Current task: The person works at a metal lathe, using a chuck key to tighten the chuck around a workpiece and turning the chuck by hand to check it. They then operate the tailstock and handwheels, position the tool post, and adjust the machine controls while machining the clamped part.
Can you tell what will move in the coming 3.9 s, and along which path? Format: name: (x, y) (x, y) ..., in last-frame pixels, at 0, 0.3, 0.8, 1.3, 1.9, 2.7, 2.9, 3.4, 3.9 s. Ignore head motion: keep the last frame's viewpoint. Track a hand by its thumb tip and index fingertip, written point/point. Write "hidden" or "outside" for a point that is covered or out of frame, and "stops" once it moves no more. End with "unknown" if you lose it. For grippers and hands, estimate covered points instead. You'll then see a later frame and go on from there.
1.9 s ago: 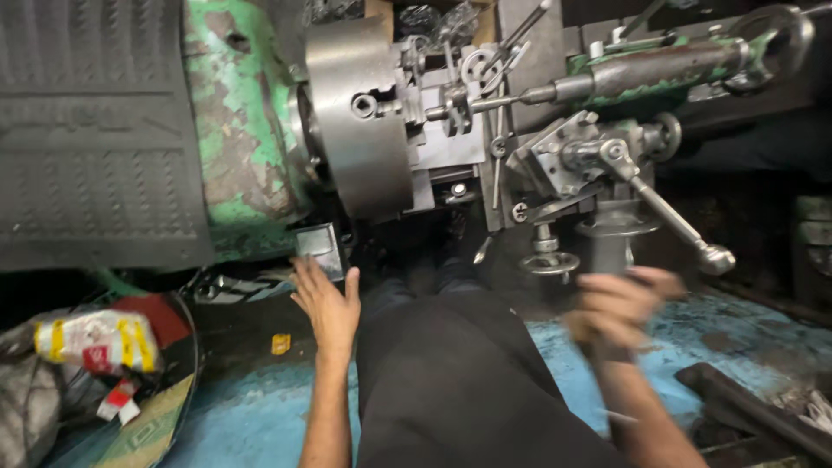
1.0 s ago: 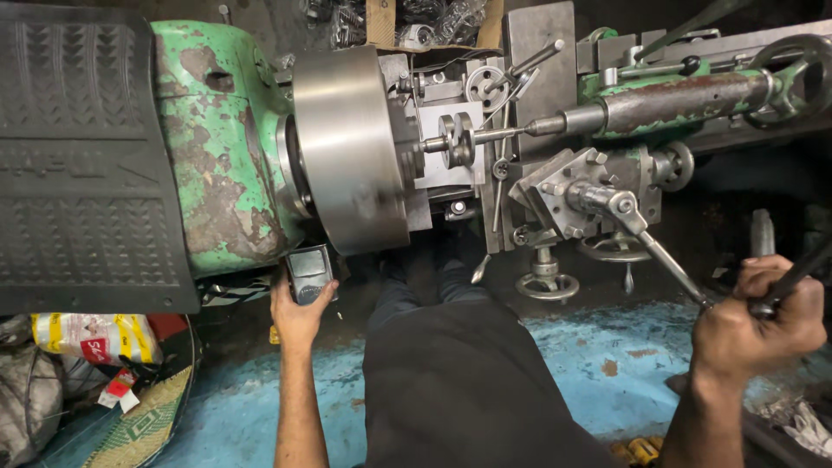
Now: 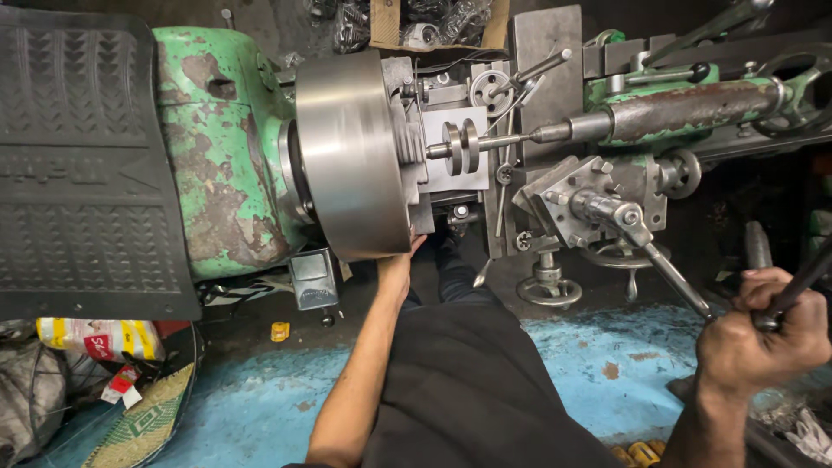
steel T-handle chuck key: (762, 283) (759, 284) (756, 283) (743, 278) (777, 293) (821, 213) (822, 220) (770, 302) (765, 293)
ball-ended tool post handle: (673, 273) (670, 272) (673, 272) (668, 270) (677, 276) (718, 252) (712, 255) (680, 286) (682, 285)
left hand: (412, 220)/(408, 212) (412, 220)/(407, 210) (433, 246)/(415, 237) (402, 251)/(400, 223) (311, 135)/(293, 83) (303, 139)/(288, 87) (304, 139)/(290, 87) (307, 153)/(289, 103) (314, 97)/(271, 55)
right hand: (750, 321)/(749, 315) (752, 319)/(746, 311) (752, 320)/(748, 312) (740, 306)/(737, 310) (758, 298)/(760, 316) (793, 249)/(814, 226) (791, 259)/(813, 246) (744, 317)/(756, 337) (737, 309)/(761, 328)

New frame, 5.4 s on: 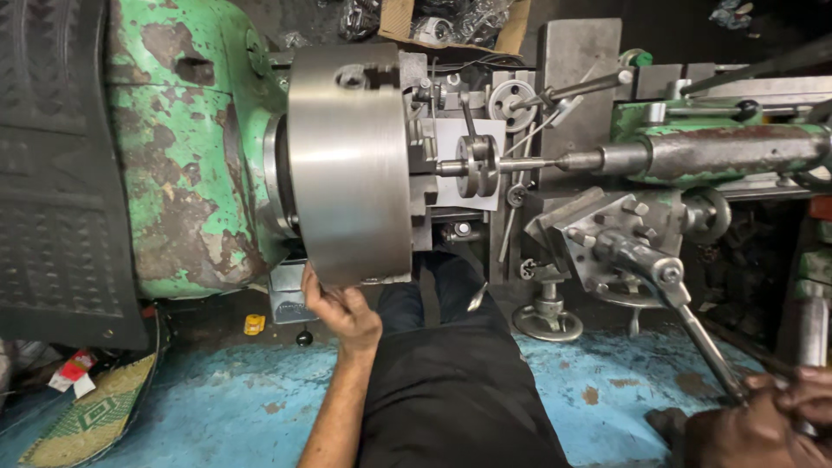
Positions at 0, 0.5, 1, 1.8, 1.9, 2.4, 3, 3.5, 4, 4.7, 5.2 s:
steel T-handle chuck key: (809, 364) (735, 329) (325, 262) (283, 306) (296, 270) (386, 258) (412, 223) (423, 211) (410, 206) (417, 149) (400, 213)
round steel lathe chuck: (351, 164) (361, 147) (362, 165) (364, 353) stops
left hand: (352, 287)/(318, 270) (342, 255)/(332, 225) (325, 260)/(326, 234) (385, 258)/(371, 234) (379, 260)/(361, 242) (384, 263)/(345, 235) (397, 251)/(350, 230) (399, 238)/(355, 222) (403, 227)/(357, 213) (405, 207)/(345, 201) (395, 208)/(333, 199)
right hand: (760, 370)/(766, 374) (734, 366)/(735, 356) (387, 262)/(367, 256) (429, 366)/(405, 325) (459, 274)/(447, 244) unknown

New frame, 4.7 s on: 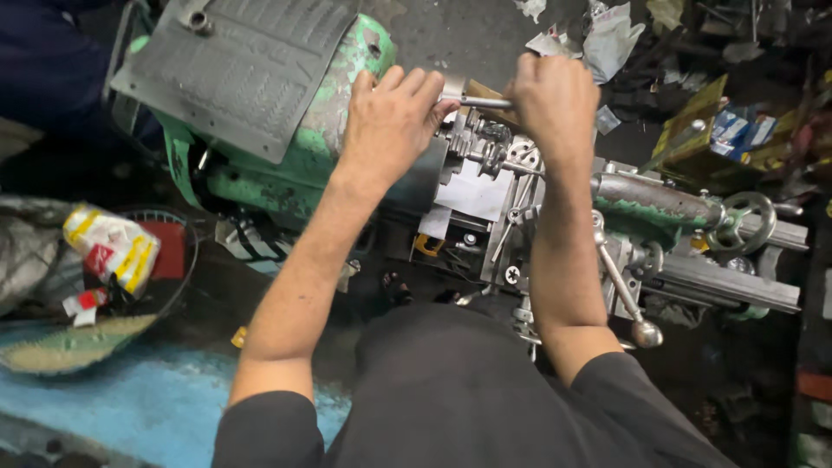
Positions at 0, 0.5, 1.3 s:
steel T-handle chuck key: (465, 100) (454, 100) (399, 271)
left hand: (455, 105)/(431, 95) (451, 102)/(425, 93) (401, 282)/(402, 272)
right hand: (522, 60)/(521, 84) (549, 33)/(544, 57) (428, 284)/(427, 249)

